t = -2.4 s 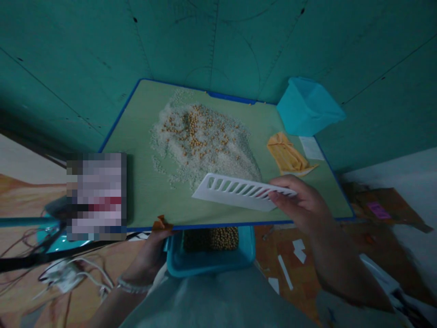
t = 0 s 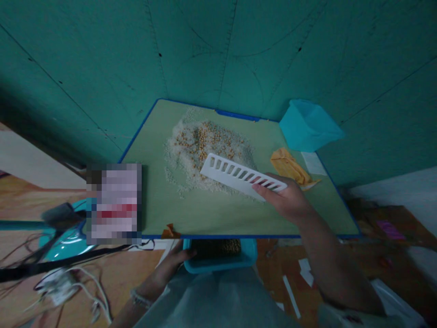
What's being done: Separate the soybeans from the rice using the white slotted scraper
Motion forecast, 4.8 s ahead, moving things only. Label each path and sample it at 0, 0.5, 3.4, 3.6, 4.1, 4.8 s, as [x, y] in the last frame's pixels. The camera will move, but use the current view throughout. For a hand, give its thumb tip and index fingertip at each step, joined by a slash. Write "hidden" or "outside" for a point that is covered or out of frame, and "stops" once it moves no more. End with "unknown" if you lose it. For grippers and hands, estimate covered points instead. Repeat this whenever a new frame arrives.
white slotted scraper: [240, 177] [199, 156] [218, 193] [229, 197] [225, 199] [233, 215]
right hand: [254, 187]/[248, 184] [217, 158]/[213, 152] [239, 191]/[237, 189] [248, 195]/[247, 193] [244, 197]/[243, 195] [251, 213]/[251, 211]

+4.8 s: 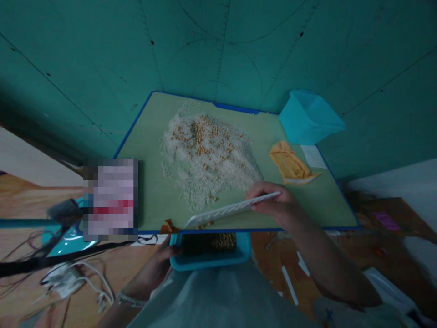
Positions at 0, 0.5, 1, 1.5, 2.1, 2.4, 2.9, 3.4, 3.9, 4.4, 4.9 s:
white slotted scraper: [231, 210] [251, 195] [252, 194] [252, 202] [262, 207] [253, 172] [233, 154] [238, 182] [241, 190] [242, 192] [237, 199]
right hand: [250, 207]/[250, 205] [269, 203]/[272, 201] [271, 199]/[273, 195] [272, 207]/[273, 204] [281, 212]/[283, 211] [271, 181]/[272, 175] [249, 160]/[249, 155] [258, 179]/[257, 175] [261, 191]/[261, 187] [263, 195]/[263, 191] [258, 202]/[258, 197]

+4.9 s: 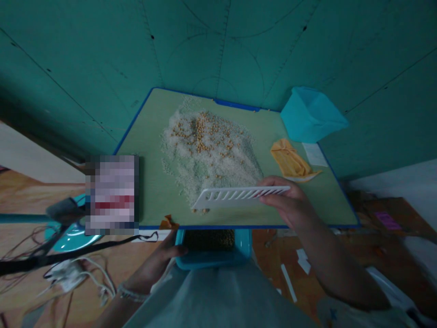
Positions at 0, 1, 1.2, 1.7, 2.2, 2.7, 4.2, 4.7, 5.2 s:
white slotted scraper: [237, 196] [255, 195] [255, 188] [247, 191] [248, 197] [248, 195] [252, 213] [256, 217] [261, 196]
right hand: [258, 198]/[257, 193] [277, 202]/[279, 198] [275, 194]/[277, 188] [268, 195]/[269, 191] [269, 200]/[269, 197] [268, 200]/[267, 197] [274, 213]/[275, 210] [277, 215]/[277, 215] [280, 199]/[282, 198]

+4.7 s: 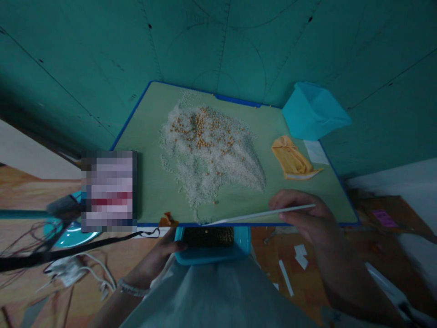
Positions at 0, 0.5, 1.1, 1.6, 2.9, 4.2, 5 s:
white slotted scraper: [257, 215] [262, 194] [263, 203] [268, 214] [233, 211] [228, 255] [221, 240]
right hand: [278, 213]/[278, 214] [282, 197]/[283, 196] [283, 200]/[283, 201] [289, 211]/[288, 213] [255, 218]/[251, 214] [265, 276]/[251, 265] [252, 254]/[243, 247]

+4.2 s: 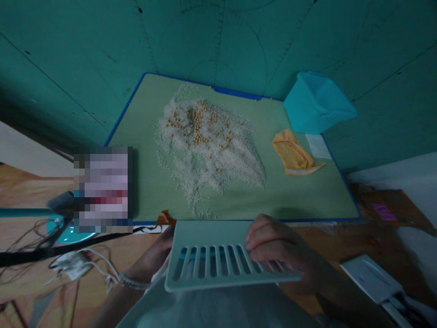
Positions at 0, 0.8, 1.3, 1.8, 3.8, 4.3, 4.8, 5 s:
white slotted scraper: [227, 254] [220, 238] [175, 188] [253, 163] [236, 162] [233, 167] [226, 168] [226, 175]
right hand: [265, 276]/[250, 265] [252, 252]/[242, 246] [207, 205]/[190, 203] [266, 175]/[264, 172] [256, 164]/[256, 160] [256, 168]/[254, 164] [247, 169]/[244, 165] [247, 175]/[244, 171]

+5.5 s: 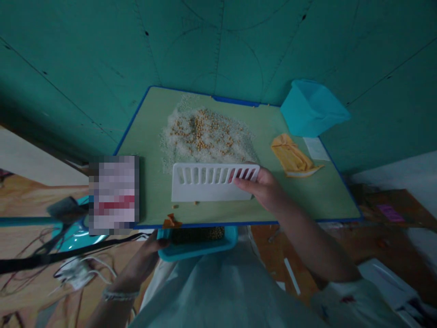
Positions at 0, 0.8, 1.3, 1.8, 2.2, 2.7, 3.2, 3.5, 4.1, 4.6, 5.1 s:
white slotted scraper: [213, 182] [222, 198] [235, 178] [199, 156] [190, 145] [204, 148] [225, 165] [242, 182] [262, 172] [262, 171] [261, 175]
blue tub of soybeans: [197, 241] [199, 243] [206, 243] [205, 244] [204, 245] [205, 245] [206, 243] [208, 243] stops
left hand: [170, 242]/[176, 224] [171, 243]/[175, 232] [174, 244]/[181, 226] [173, 246]/[180, 227] [171, 250]/[183, 225] [173, 249]/[185, 223] [174, 247]/[183, 225] [177, 243]/[184, 220] [179, 242]/[185, 226] [180, 244]/[186, 226] [181, 244]/[188, 222]
right hand: [233, 181]/[229, 177] [243, 198]/[241, 194] [256, 187]/[254, 182] [226, 155]/[220, 149] [208, 133]/[209, 131] [221, 135]/[221, 134] [246, 157]/[245, 153] [264, 181]/[267, 175] [283, 176]/[285, 170] stops

